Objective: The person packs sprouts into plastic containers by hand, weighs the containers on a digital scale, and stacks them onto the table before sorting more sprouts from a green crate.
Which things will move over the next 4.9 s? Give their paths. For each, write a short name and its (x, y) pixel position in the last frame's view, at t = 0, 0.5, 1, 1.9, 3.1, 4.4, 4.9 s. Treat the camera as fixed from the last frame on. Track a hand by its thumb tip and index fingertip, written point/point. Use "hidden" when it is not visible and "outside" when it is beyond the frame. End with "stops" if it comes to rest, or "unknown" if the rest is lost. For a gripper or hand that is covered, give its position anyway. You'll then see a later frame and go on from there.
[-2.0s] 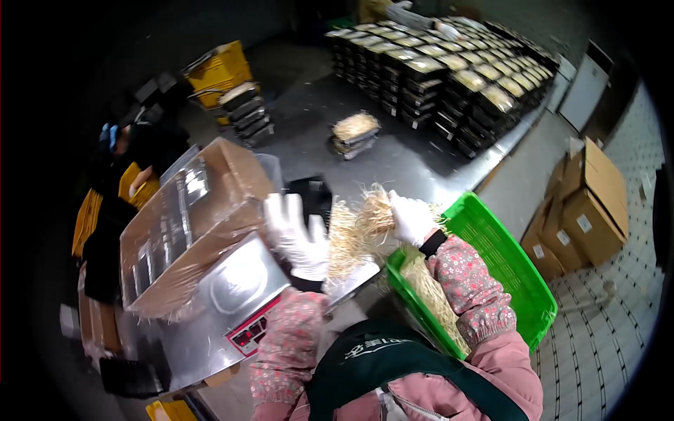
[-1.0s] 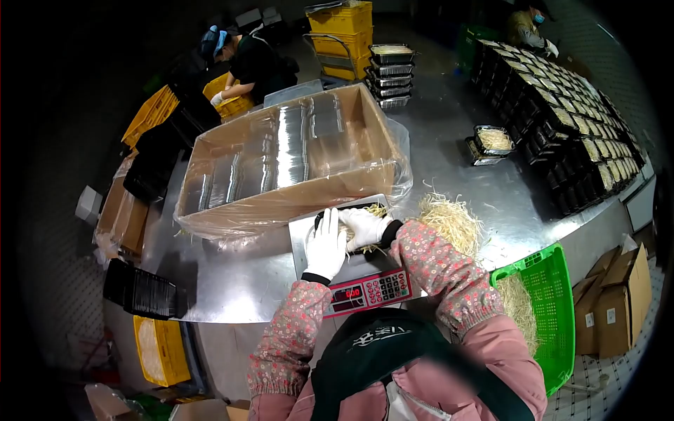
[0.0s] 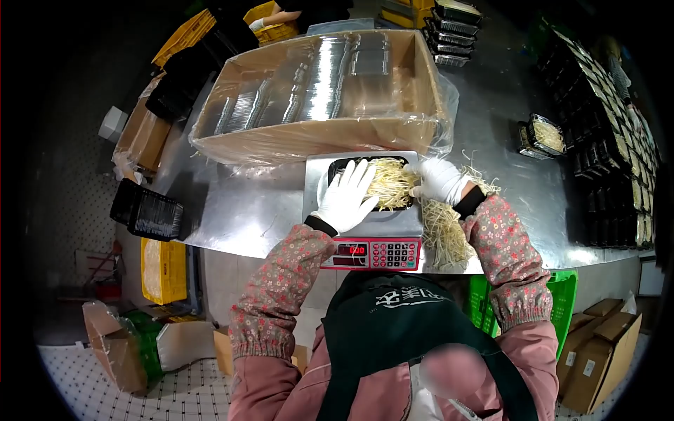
left hand: (373, 201)/(371, 168) (375, 204)/(358, 158) (368, 217)/(353, 159) (365, 204)/(366, 150) (334, 176)/(329, 152) (323, 185)/(319, 152) (380, 193)/(368, 163)
right hand: (411, 193)/(405, 171) (441, 150)/(437, 142) (384, 186)/(385, 156) (379, 205)/(375, 204) (458, 174)/(457, 162) (459, 190)/(462, 158) (407, 196)/(406, 176)

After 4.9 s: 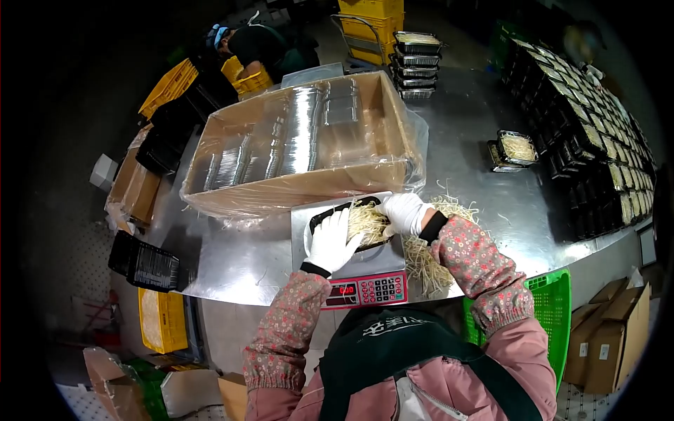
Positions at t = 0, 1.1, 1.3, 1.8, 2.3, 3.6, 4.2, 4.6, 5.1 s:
clear plastic lid: hidden hidden hidden hidden hidden hidden (344, 151) (342, 142) (344, 195)
left hand: (360, 236)/(346, 209) (356, 240)/(352, 220) (357, 224)/(351, 209) (312, 244)/(305, 225) (278, 262)/(254, 244) (361, 243)/(344, 206) (371, 238)/(356, 205) (314, 219)/(302, 192) (314, 229)/(299, 197)
right hand: (385, 235)/(382, 216) (343, 238)/(354, 212) (338, 216)/(354, 196) (376, 210)/(370, 194) (421, 262)/(417, 240) (365, 236)/(354, 203) (353, 157)/(359, 151) (366, 126)/(363, 124) (388, 192)/(378, 169)

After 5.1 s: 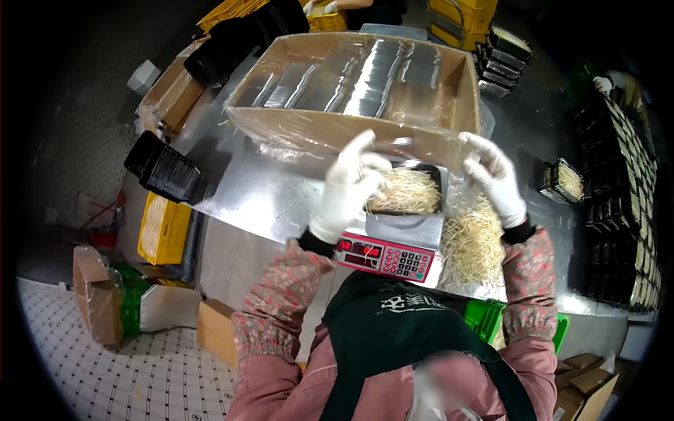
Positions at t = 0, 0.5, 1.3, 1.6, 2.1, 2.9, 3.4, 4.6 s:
black plastic tray: (402, 189) (397, 189) (400, 190) (405, 189) (409, 202) (577, 176) stops
clear plastic lid: (416, 153) (397, 187) (401, 187) (405, 188) (410, 201) (578, 175) stops
handful of bean sprouts: (402, 191) (397, 190) (400, 190) (404, 190) (409, 202) (578, 176) hidden hidden
left hand: (378, 175)/(370, 136) (363, 169)/(365, 164) (367, 210)/(365, 206) (378, 208)/(387, 222) (392, 208)/(396, 224) (480, 252)/(484, 240) (402, 205)/(396, 190) (162, 186)/(157, 186)
right hand: (466, 165)/(462, 139) (426, 168)/(425, 168) (434, 207)/(441, 208) (422, 171)/(431, 175) (423, 186)/(423, 181) (579, 184)/(582, 191) (556, 219)/(552, 214) (196, 171)/(198, 183)

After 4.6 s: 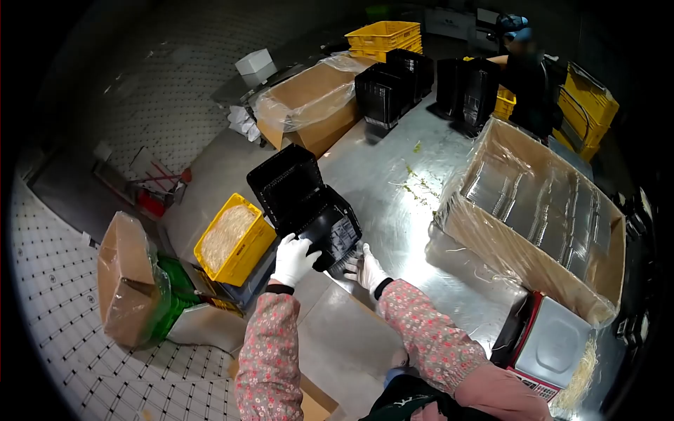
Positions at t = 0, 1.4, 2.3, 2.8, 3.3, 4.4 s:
stack of empty black trays: (326, 229) (530, 375) hidden hidden hidden hidden
left hand: (320, 252)/(311, 247) (562, 351)/(553, 342) unknown
right hand: (365, 242)/(352, 253) outside/(515, 416) unknown

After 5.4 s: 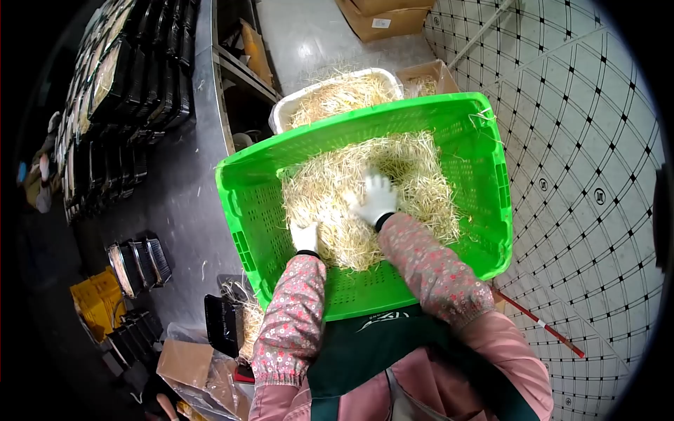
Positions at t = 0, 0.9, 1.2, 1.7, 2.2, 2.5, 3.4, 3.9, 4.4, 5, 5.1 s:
left hand: (312, 222)/(299, 212) (332, 244)/(321, 240) (322, 194)/(297, 176) (353, 252)/(330, 213) (329, 249)/(324, 236) (350, 244)/(345, 206) (328, 238)/(322, 224) (321, 226)/(311, 220) (223, 315)/(217, 300) (221, 347)/(225, 346) (220, 345)/(224, 343)
right hand: (360, 197)/(375, 175) (361, 170)/(362, 142) (347, 169)/(354, 144) (369, 237)/(354, 200) (383, 175)/(379, 151) (357, 219)/(331, 179) (383, 151)/(383, 146) (333, 182)/(327, 156) (354, 255)/(325, 219) (352, 221)/(333, 190) (349, 223)/(329, 190)

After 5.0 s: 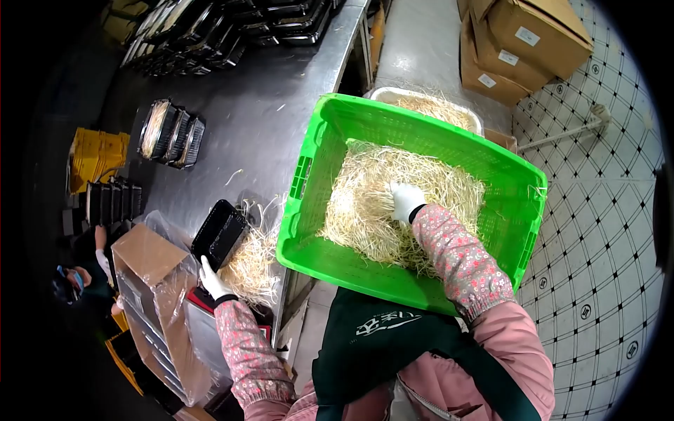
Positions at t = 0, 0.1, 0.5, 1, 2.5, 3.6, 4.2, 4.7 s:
black plastic tray: (219, 235) (219, 232) (210, 240) (170, 302) (194, 344) stops
handful of bean sprouts: (377, 202) (379, 198) (390, 189) (182, 293) (192, 342) (194, 351) (191, 343) (191, 345)
left hand: (201, 256)/(202, 259) (201, 254)/(203, 256) (195, 262)/(191, 258) (179, 315)/(153, 307) (200, 352)/(188, 346) (200, 356)/(187, 352) (197, 349)/(181, 347) (200, 352)/(182, 348)
right hand: (394, 215)/(394, 181) (395, 213)/(394, 177) (405, 206)/(406, 161) (194, 298)/(183, 287) (188, 332)/(187, 326) (188, 349)/(186, 345) (196, 333)/(180, 326) (179, 287)/(175, 279)

